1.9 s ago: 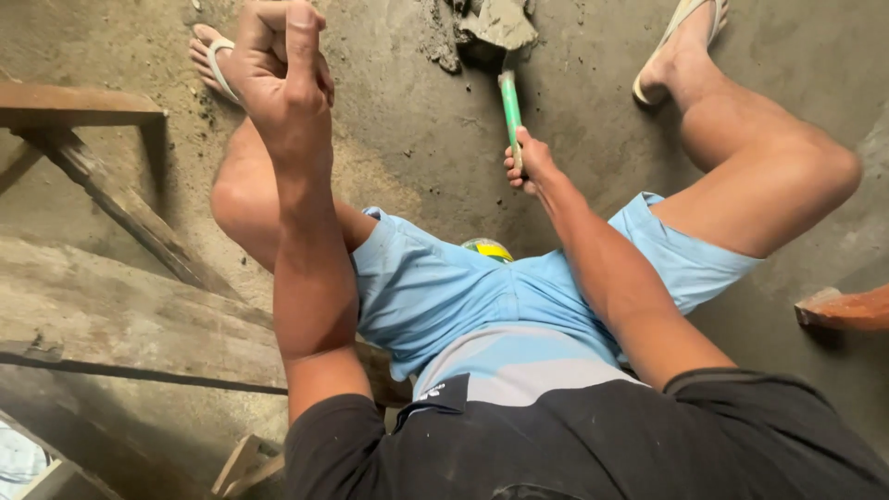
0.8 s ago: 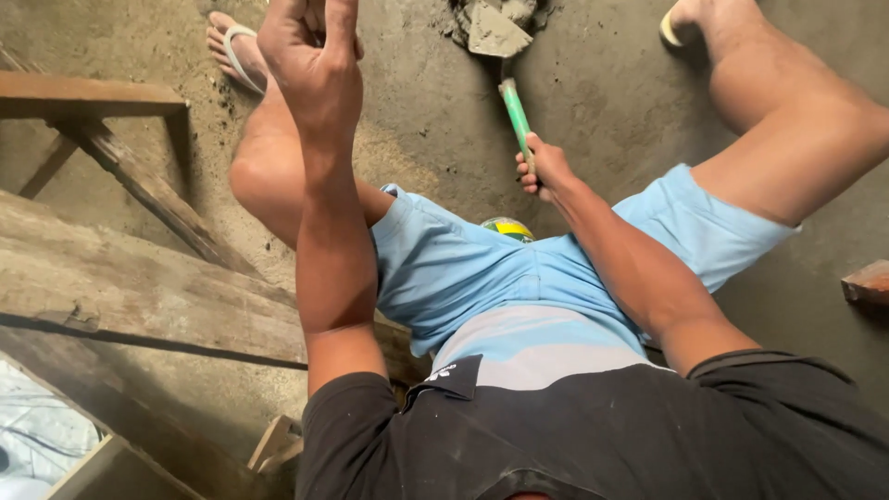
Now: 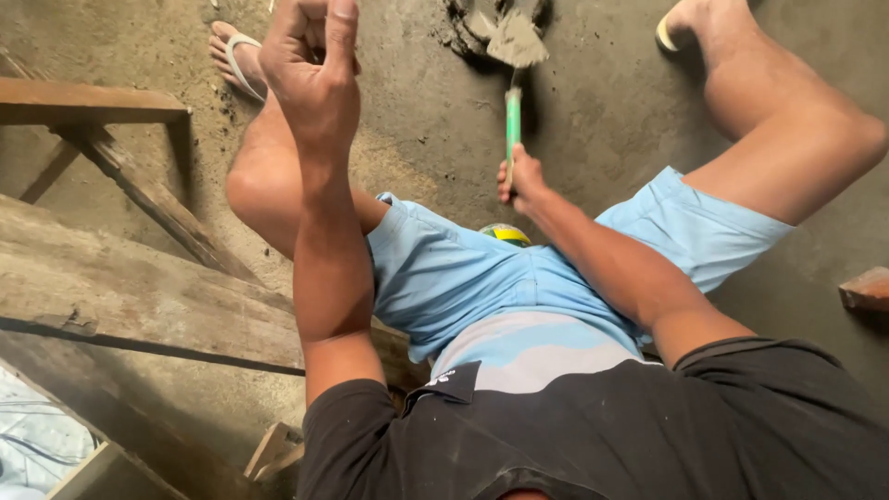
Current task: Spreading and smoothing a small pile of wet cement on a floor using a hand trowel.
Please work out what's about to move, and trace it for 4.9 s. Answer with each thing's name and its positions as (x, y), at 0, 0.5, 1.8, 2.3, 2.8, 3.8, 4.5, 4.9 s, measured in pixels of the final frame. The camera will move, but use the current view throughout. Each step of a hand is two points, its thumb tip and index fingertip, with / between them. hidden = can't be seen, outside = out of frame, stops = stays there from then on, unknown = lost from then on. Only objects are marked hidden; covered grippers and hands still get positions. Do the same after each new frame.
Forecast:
green-handled hand trowel: (514, 92) (491, 54) (492, 97) (518, 6) (467, 95) (503, 44) (457, 57) (376, 39)
left hand: (344, 0)/(347, 40) outside/(356, 47) outside/(353, 38) (494, 54)/(478, 35) (466, 67)/(494, 83) (519, 27)/(521, 49) (455, 93)/(445, 90) (389, 54)/(376, 67)
right hand: (518, 141)/(502, 166) (512, 106)/(506, 138) (509, 147)/(504, 173) (535, 127)/(551, 122) (554, 49)/(564, 35) outside outside outside

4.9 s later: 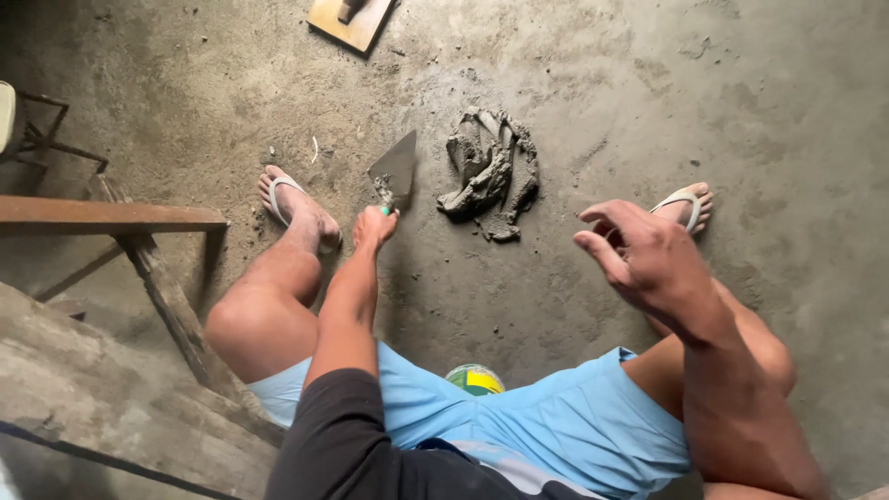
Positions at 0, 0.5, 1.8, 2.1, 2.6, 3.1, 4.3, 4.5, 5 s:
green-handled hand trowel: (388, 199) (439, 204) (443, 202) (399, 213) (453, 255) (462, 224) (457, 207) (462, 227) (537, 239)
left hand: (395, 212)/(384, 217) (429, 215)/(429, 220) (414, 208)/(415, 210) (407, 227)/(395, 231) (467, 258)/(461, 266) (459, 246)/(452, 228) (461, 212)/(439, 214) (459, 232)/(456, 257) (539, 250)/(531, 268)
right hand: (577, 235)/(581, 217) (553, 226)/(554, 215) (568, 251)/(580, 224) (585, 244)/(599, 221) (589, 253)/(599, 235) (577, 257)/(603, 193) (601, 235)/(615, 240) (612, 249)/(616, 209) (620, 257)/(633, 221)

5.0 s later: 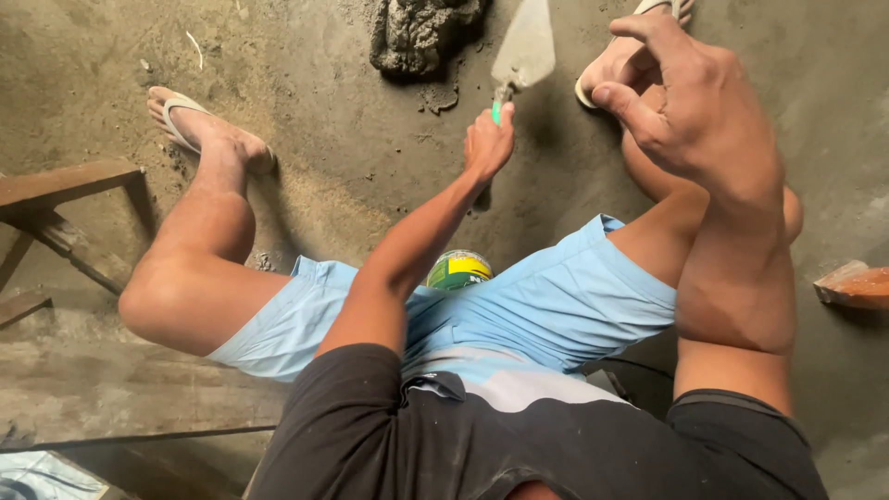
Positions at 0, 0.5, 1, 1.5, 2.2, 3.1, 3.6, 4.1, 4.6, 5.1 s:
green-handled hand trowel: (503, 92) (500, 55) (407, 80) (381, 64) (343, 37) (394, 99) (344, 75) (404, 111) (429, 110) (374, 68)
left hand: (507, 105)/(502, 129) (506, 57)/(503, 79) (404, 92)/(425, 106) (381, 63)/(377, 93) (330, 37)/(328, 64) (396, 111)/(375, 123) (334, 86)/(356, 116) (396, 118)/(385, 144) (432, 127)/(413, 135) (376, 76)/(367, 99)
right hand: (601, 88)/(615, 30) (588, 72)/(597, 12) (558, 86)/(565, 27) (538, 90)/(540, 46) (531, 106)/(533, 61) (594, 61)/(596, 83) (613, 32)/(630, 54) (578, 56)/(568, 86) (592, 58)/(584, 39) (623, 34)/(620, 21)

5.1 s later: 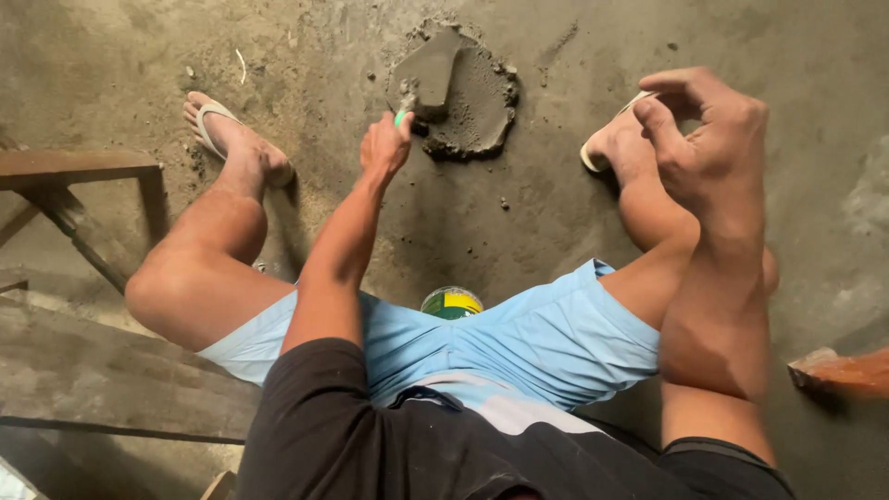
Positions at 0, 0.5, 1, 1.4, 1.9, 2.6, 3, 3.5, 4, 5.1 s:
green-handled hand trowel: (408, 106) (336, 139) (410, 141) (347, 108) (413, 91) (368, 172) (422, 125) (457, 154) (470, 192) (488, 173)
left hand: (409, 113)/(396, 132) (342, 145)/(338, 163) (402, 159)/(396, 160) (353, 123)/(339, 127) (404, 86)/(417, 85) (392, 193)/(380, 201) (429, 160)/(425, 151) (442, 188)/(435, 178) (459, 209)/(439, 206) (483, 187)/(467, 198)
right hand: (648, 101)/(646, 91) (638, 112)/(632, 98) (597, 117)/(605, 81) (604, 119)/(612, 85) (587, 98)/(598, 58) (597, 145)/(612, 104) (591, 159)/(604, 115) (613, 127)/(640, 121) (609, 145)/(640, 126) (618, 147)/(645, 124)

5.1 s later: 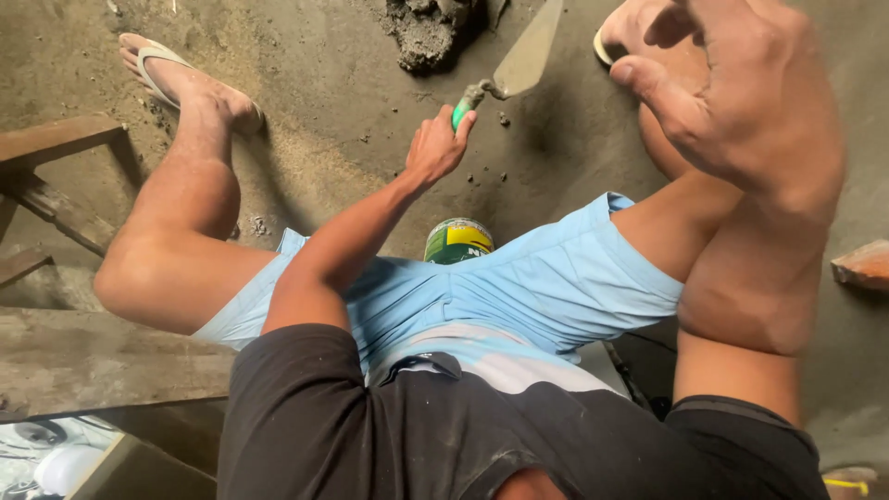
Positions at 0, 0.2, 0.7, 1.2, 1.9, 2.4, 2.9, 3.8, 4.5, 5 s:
green-handled hand trowel: (478, 93) (483, 92) (436, 97) (353, 74) (397, 32) (479, 63) (472, 21) (441, 36) (422, 35) outside
left hand: (472, 113)/(457, 127) (480, 111)/(463, 121) (429, 111)/(407, 134) (347, 85)/(305, 81) (391, 41)/(401, 77) (474, 85)/(459, 101) (477, 34)/(489, 52) (494, 141)/(460, 84) (425, 253)/(430, 216) (445, 215)/(437, 221)
right hand: (623, 67)/(662, 27) (630, 60)/(671, 45) (627, 61)/(642, 58) (609, 56)/(635, 5) (623, 32)/outside (609, 58)/(632, 10) (616, 53)/outside (438, 115)/(472, 96) (448, 98)/(466, 58) (459, 54)/(480, 48)

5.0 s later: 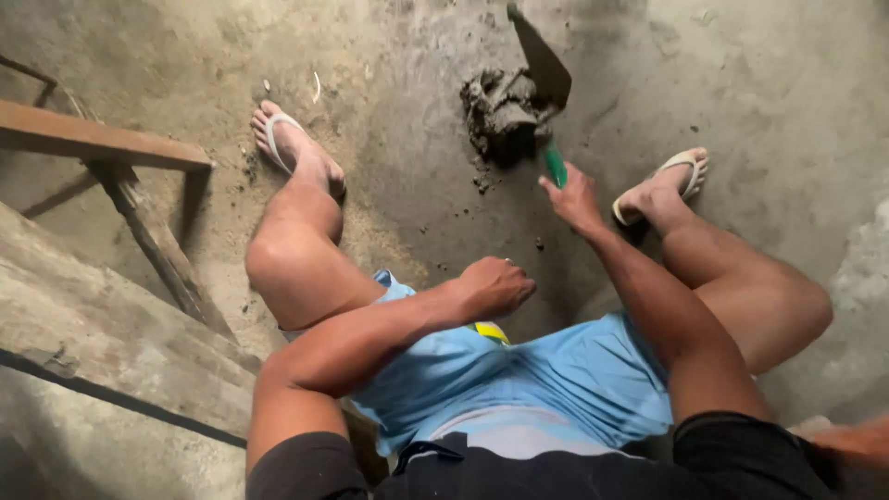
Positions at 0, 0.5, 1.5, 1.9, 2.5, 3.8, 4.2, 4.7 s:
green-handled hand trowel: (546, 136) (520, 181) (522, 165) (516, 189) (529, 230) (555, 127) (589, 135) (527, 175)
left hand: (524, 286)/(510, 293) (521, 302)/(498, 285) (536, 338)/(513, 314) (542, 358)/(521, 337) (531, 344)/(515, 321) (524, 291)/(517, 297) (530, 303)/(520, 299) (527, 310)/(523, 305)
right hand: (540, 179)/(554, 179) (530, 226)/(538, 226) (538, 205)/(542, 203) (532, 233)/(536, 231) (556, 250)/(562, 252) (522, 171)/(526, 176) (573, 171)/(584, 171) (531, 214)/(540, 212)

